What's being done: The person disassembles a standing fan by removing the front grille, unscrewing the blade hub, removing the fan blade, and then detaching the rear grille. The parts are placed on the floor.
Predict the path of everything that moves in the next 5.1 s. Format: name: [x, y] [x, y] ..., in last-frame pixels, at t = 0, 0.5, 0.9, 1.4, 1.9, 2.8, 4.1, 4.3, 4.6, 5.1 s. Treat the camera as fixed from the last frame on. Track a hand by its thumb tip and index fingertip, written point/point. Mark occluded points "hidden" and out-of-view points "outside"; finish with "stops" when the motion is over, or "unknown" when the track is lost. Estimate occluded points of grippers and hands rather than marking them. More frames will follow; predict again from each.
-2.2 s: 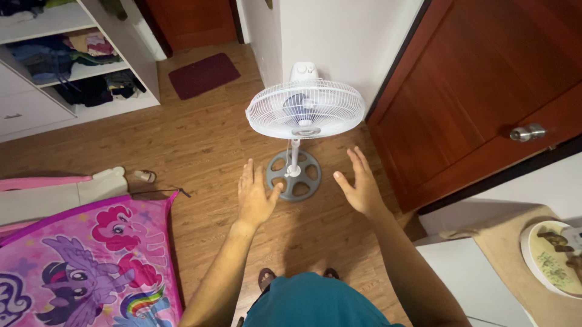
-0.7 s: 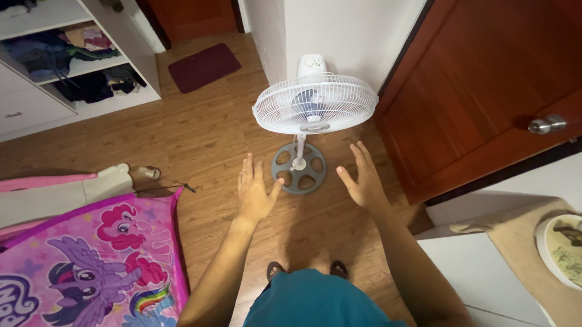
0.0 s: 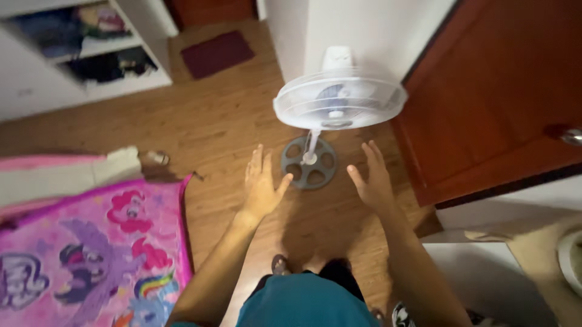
small black-handled screwdriver: hidden [270, 185] [270, 185] [270, 185] [272, 184] [269, 188] [300, 177] [303, 184] [300, 187] [297, 192]
left hand: [290, 177]/[267, 151] [285, 173]/[261, 158] [267, 182]/[247, 176] [256, 200]/[240, 198] [249, 201]/[235, 200] [253, 200]/[238, 198] [300, 172]/[302, 175] [302, 182]/[300, 186] [299, 187]/[295, 189] [300, 192]/[295, 190]
right hand: [350, 168]/[364, 145] [323, 159]/[326, 139] [290, 162]/[288, 150] [270, 179]/[269, 173] [273, 185]/[273, 181] [269, 191]/[268, 189] [318, 176]/[318, 169] [337, 175]/[337, 170] [344, 188]/[345, 182] [341, 185]/[342, 184]

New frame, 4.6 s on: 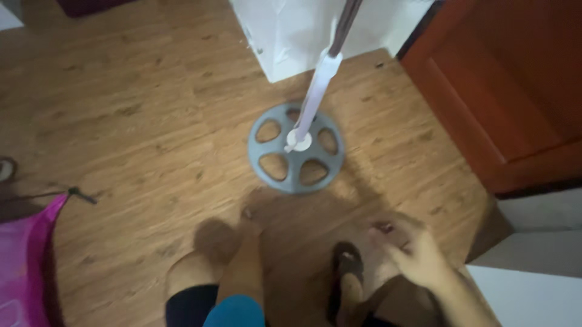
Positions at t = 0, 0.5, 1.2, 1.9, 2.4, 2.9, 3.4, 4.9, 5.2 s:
small black-handled screwdriver: [258, 216] [252, 223] [268, 245] stops
white wire front fan grille: outside outside outside outside outside outside outside outside [433, 5]
left hand: [256, 215]/[249, 219] [258, 224]/[249, 221] [234, 81]/[228, 74] unknown
right hand: [374, 235]/[372, 220] [360, 226]/[360, 220] [400, 134]/[402, 117] unknown

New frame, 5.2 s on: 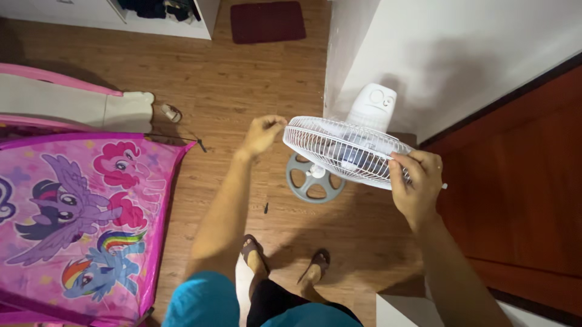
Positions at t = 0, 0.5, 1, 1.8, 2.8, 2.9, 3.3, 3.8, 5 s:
white wire front fan grille: [350, 161] [350, 162] [351, 162] [354, 163] [350, 165] [350, 162] [349, 175] [346, 181] [311, 193]
white standing fan with grey base: [358, 140] [358, 140] [358, 140] [358, 140] [358, 140] [358, 140] [358, 140] [358, 140] [329, 153]
left hand: [282, 124]/[285, 124] [284, 126]/[283, 126] [275, 119]/[282, 127] [288, 131]/[286, 131] [271, 128]/[281, 129] [279, 131]/[291, 130] [299, 129]/[312, 129] [300, 126]/[311, 126] [304, 137]/[313, 134]
right hand: [391, 162]/[395, 157] [391, 162]/[394, 158] [392, 162]/[396, 158] [399, 162]/[400, 157] [393, 158]/[394, 155] [394, 156]/[394, 151] [391, 154]/[392, 149] [391, 159]/[392, 153] [407, 172]/[404, 173]

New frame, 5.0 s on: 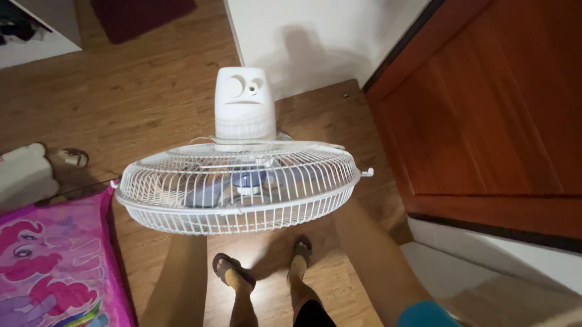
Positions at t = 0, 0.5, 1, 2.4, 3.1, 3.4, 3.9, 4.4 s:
white wire front fan grille: [238, 211] [234, 208] [216, 211] [211, 186] [218, 185] [220, 190] [237, 192] [279, 180]
white standing fan with grey base: [246, 153] [240, 151] [225, 156] [217, 138] [226, 136] [227, 138] [240, 142] [272, 139]
left hand: [184, 166]/[197, 154] [184, 165]/[196, 153] [192, 161]/[202, 150] [198, 156]/[208, 144] [198, 158]/[208, 145] [197, 159]/[207, 145] [197, 159]/[208, 144] [199, 172]/[211, 152]
right hand: [324, 153]/[321, 155] [308, 149]/[303, 150] [307, 146]/[300, 147] [313, 139]/[303, 139] [311, 141]/[300, 139] [314, 141]/[300, 140] [320, 142]/[304, 139] [344, 150]/[324, 140]

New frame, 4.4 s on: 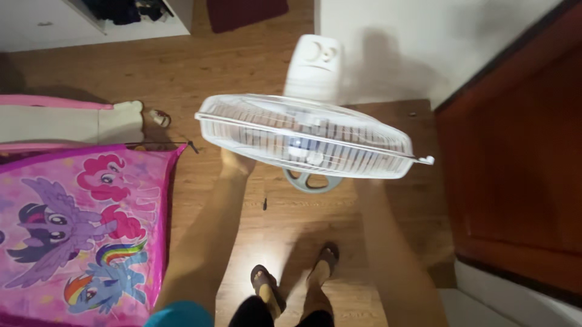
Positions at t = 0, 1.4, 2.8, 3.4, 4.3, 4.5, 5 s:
white wire front fan grille: [305, 154] [245, 203] [241, 251] [230, 228] [208, 245] [207, 246] [213, 270]
white standing fan with grey base: [309, 110] [315, 135] stops
left hand: [224, 121]/[244, 108] [198, 150]/[227, 146] [216, 267]/[220, 255] [225, 252]/[222, 245] [231, 244]/[230, 241] [229, 240]/[225, 238] [215, 224]/[207, 223]
right hand: [387, 137]/[368, 124] [391, 185]/[363, 170] [340, 238]/[337, 226] [313, 215]/[313, 208] [315, 210]/[312, 207] [316, 213]/[313, 210] [323, 212]/[321, 207]

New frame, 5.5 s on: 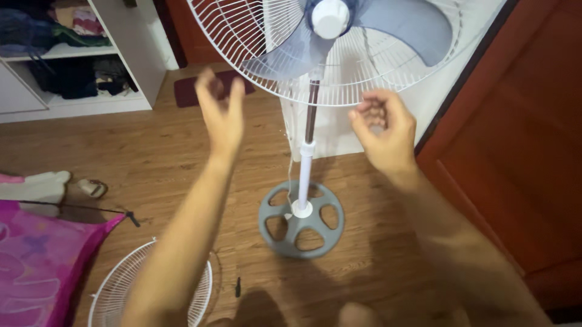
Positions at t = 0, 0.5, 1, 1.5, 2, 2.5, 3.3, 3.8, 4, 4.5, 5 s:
white blade hub cap: [330, 18] [330, 18] [330, 18] [343, 6] [342, 12] stops
left hand: [238, 86]/[211, 72] [236, 23]/[236, 23] [231, 16]/[252, 18] [211, 13]/[257, 18] [222, 16]/[247, 15] outside outside outside outside outside outside
right hand: [354, 115]/[365, 96] [346, 55]/[372, 25] [323, 24]/outside [318, 20]/outside [318, 25]/outside [314, 18]/outside [321, 15]/outside [321, 14]/[348, 1] [323, 15]/outside [321, 17]/outside [320, 15]/outside

